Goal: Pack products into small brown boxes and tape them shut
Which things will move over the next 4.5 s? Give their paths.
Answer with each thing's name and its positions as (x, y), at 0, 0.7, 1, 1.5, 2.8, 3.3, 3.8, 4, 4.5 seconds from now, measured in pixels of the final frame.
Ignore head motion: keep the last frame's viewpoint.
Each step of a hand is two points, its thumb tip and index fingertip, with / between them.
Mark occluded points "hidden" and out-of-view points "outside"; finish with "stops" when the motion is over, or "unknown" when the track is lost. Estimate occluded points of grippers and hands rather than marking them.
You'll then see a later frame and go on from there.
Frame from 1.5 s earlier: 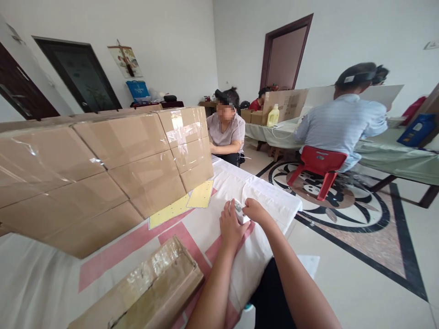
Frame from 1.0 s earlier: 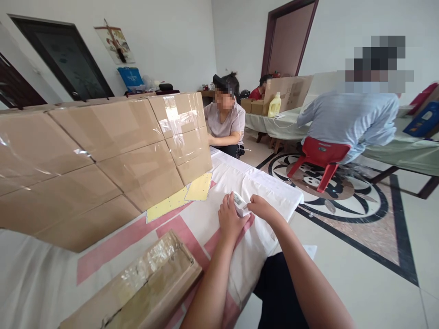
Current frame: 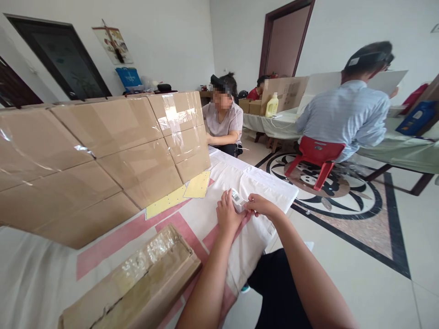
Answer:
left hand: (244, 209)/(230, 190) (241, 208)/(242, 202) (240, 208)/(244, 205) (240, 209)/(243, 205) (240, 210)/(234, 195) (243, 210)/(228, 192) (232, 200)/(223, 190) (239, 205)/(239, 200) (194, 285)/(195, 270)
right hand: (243, 208)/(249, 203) (242, 209)/(250, 203) (242, 209)/(250, 203) (244, 212)/(248, 204) (242, 209)/(252, 206) (243, 209)/(253, 207) (246, 210)/(256, 207) (235, 217)/(244, 214) (197, 289)/(210, 276)

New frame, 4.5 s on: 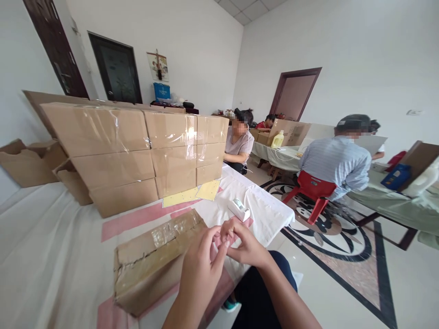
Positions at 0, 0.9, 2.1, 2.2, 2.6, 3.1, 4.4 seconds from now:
small brown box with taped top: (156, 259) (156, 259) (163, 248) (157, 257) (166, 238) (168, 239) (177, 240)
left hand: (223, 242)/(223, 234) (180, 221)/(183, 232) (159, 207)/(155, 217) unknown
right hand: (220, 250)/(232, 241) (181, 238)/(185, 224) (181, 240)/(177, 209) (180, 246)/(177, 214) (181, 231)/(181, 208) (180, 229)/(181, 209) (201, 246)/(202, 206)

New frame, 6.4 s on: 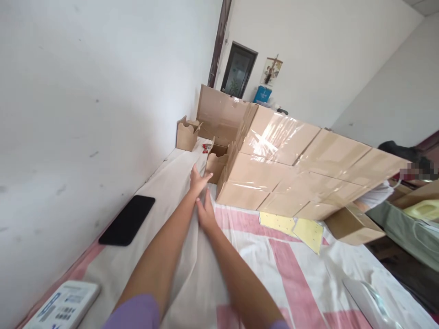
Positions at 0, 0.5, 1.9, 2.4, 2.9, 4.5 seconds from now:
small brown box with torn flaps: (217, 164) (217, 164) (206, 148) (199, 147) (195, 147) (204, 160)
pink and white wet wipes pack: hidden hidden (227, 163) (226, 162) (229, 162) (237, 225)
left hand: (212, 173)/(199, 163) (203, 174)/(207, 173) (194, 167)/(195, 165) (188, 167)/(190, 164) (189, 168)/(192, 165) (173, 172)/(178, 172)
right hand: (199, 198)/(206, 187) (193, 200)/(201, 191) (202, 172)/(210, 167) (216, 168)/(223, 163) (222, 163)/(230, 161) (236, 240)/(251, 223)

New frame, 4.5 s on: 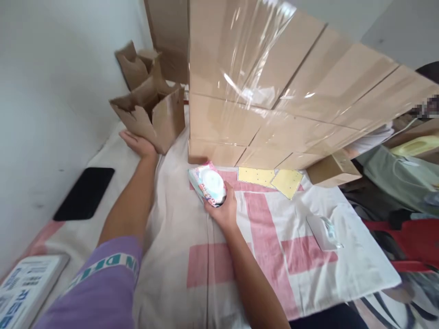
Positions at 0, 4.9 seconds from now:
small brown box with torn flaps: (152, 111) outside
pink and white wet wipes pack: (208, 184) (294, 293)
right hand: (206, 199)/(223, 180) outside

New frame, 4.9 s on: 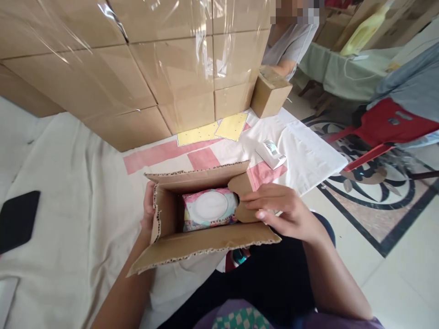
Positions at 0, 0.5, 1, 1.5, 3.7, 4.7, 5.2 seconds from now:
small brown box with torn flaps: (202, 218) (206, 225) (206, 202) (208, 204) (212, 178) stops
right hand: (259, 213)/(246, 209) (278, 265)/(237, 206) (248, 199)/(256, 193) (247, 200)/(249, 191) (280, 148)/(277, 157) (278, 153)/(274, 158) (279, 149)/(274, 156)

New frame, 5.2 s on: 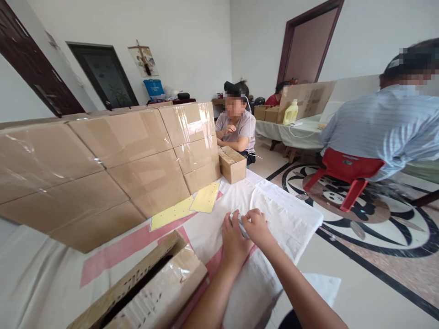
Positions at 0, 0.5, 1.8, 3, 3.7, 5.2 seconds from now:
right hand: (245, 216)/(244, 224) (248, 220)/(246, 226) (251, 229)/(260, 241) (250, 228)/(263, 234) (251, 227)/(262, 238) (254, 236)/(257, 239)

